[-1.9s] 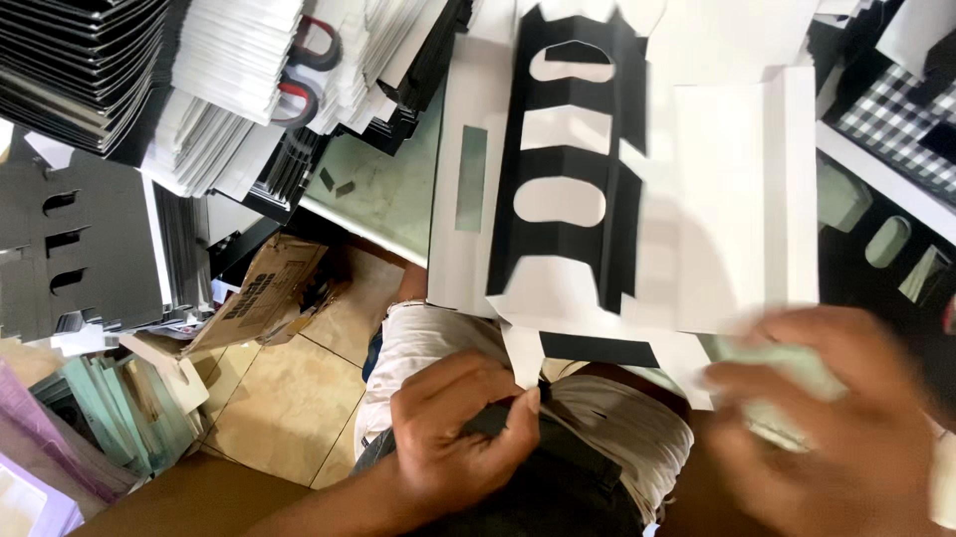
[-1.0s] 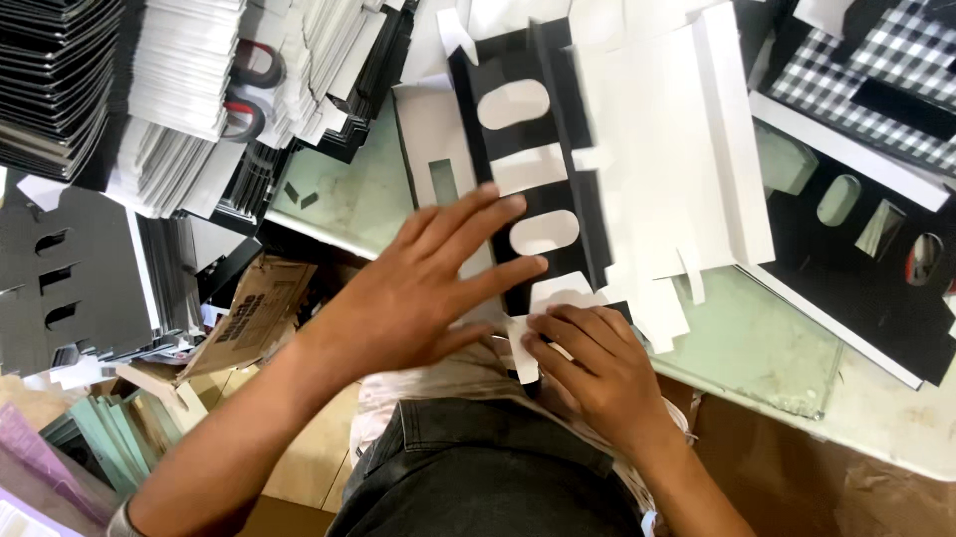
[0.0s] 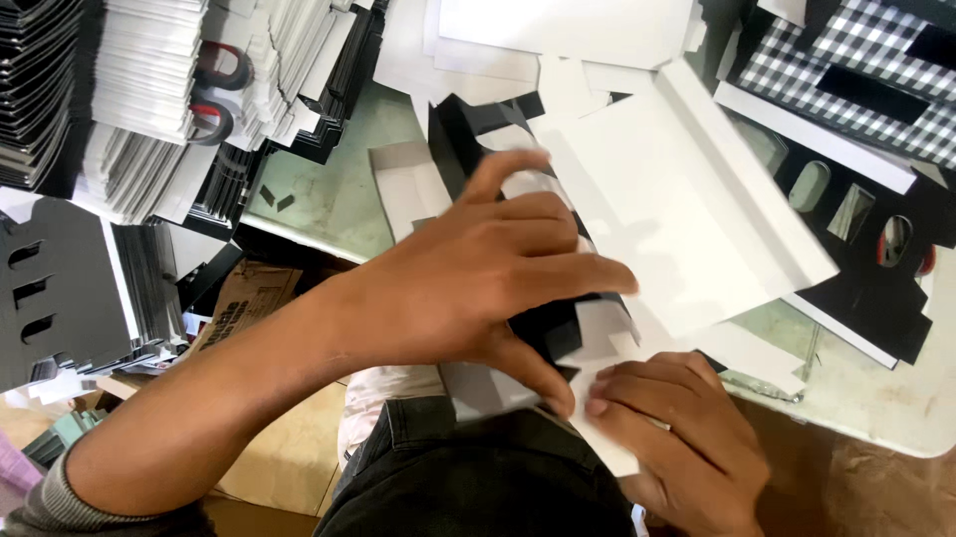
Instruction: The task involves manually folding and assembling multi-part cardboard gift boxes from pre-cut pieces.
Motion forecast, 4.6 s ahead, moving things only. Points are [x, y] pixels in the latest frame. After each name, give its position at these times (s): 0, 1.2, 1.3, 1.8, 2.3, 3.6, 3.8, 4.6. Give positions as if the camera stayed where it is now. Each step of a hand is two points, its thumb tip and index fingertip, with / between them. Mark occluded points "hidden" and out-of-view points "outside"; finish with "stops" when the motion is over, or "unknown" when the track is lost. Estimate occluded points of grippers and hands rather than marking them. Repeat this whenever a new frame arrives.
white and black cardboard box blank with slotted insert: [590, 254] [574, 301] [574, 300] [573, 301] [575, 305] [561, 311] [560, 312] [546, 301]
left hand: [572, 423]/[629, 292] [583, 428]/[674, 313] [582, 427]/[673, 311] [588, 420]/[676, 295] [585, 425]/[671, 303] [582, 437]/[666, 314] [571, 454]/[671, 326] [579, 423]/[648, 330]
right hand: [620, 427]/[586, 406] [612, 438]/[614, 422] [613, 448]/[619, 424] [623, 444]/[618, 432] [616, 450]/[619, 428] [592, 445]/[622, 403] [588, 440]/[634, 396] [553, 464]/[606, 407]

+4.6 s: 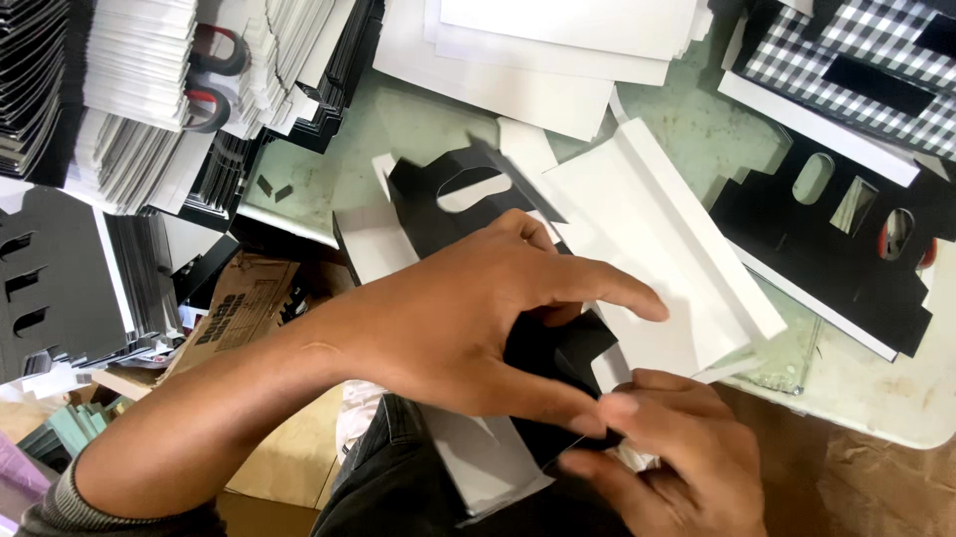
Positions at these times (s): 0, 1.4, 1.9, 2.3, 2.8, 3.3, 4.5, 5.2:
white and black cardboard box blank with slotted insert: [556, 291] [557, 263] [586, 263] [610, 239] [598, 166] [579, 171] [633, 198] [625, 186]
left hand: [595, 414]/[662, 320] [575, 412]/[630, 331] [556, 426]/[583, 330] [603, 513]/[635, 470] [586, 319]/[614, 300] [448, 302]/[462, 284] [583, 395]/[598, 377] [592, 407]/[597, 392]
right hand: [560, 455]/[615, 398] [574, 433]/[580, 412] [634, 482]/[677, 430] [660, 420]/[707, 363] [783, 208]/[866, 152] [515, 382]/[516, 366] [622, 412]/[612, 419] [597, 465]/[593, 441]

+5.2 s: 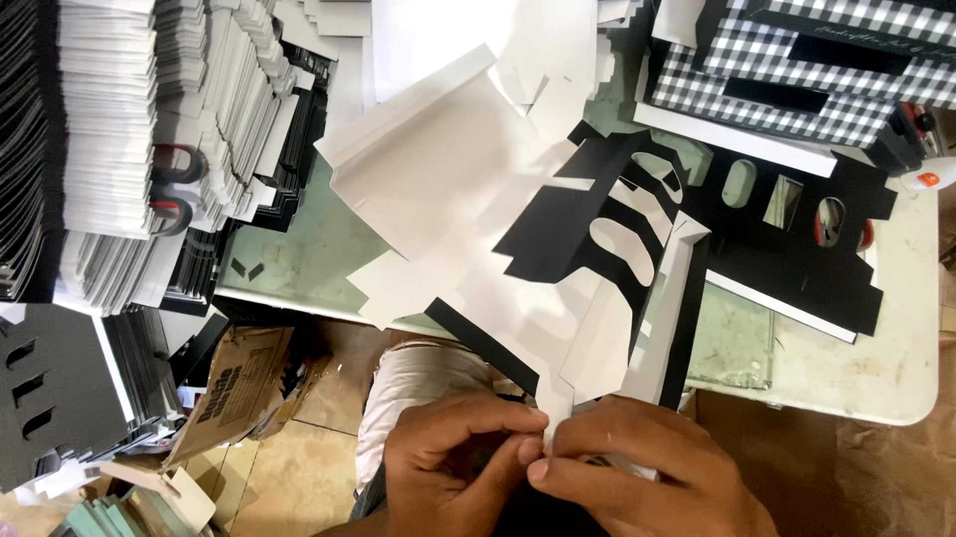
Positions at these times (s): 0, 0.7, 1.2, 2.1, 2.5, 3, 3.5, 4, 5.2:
white and black cardboard box blank with slotted insert: [535, 231] [535, 257] [533, 244] [532, 223] [527, 214] [526, 208] [529, 211] [539, 219] [532, 242]
left hand: [539, 434]/[541, 419] [494, 405]/[483, 412] [513, 431]/[511, 450] [506, 406]/[518, 433] [520, 427]/[525, 436] [515, 423]/[518, 434] [517, 420]/[518, 435] [542, 431]/[538, 441] [506, 418]/[531, 398]
right hand: [540, 489]/[531, 467] [520, 429]/[519, 411] [515, 450]/[488, 433] [518, 435]/[508, 425] [526, 446]/[517, 429] [514, 465]/[503, 439] [539, 451]/[519, 407] [528, 467]/[541, 454] [563, 420]/[591, 404]

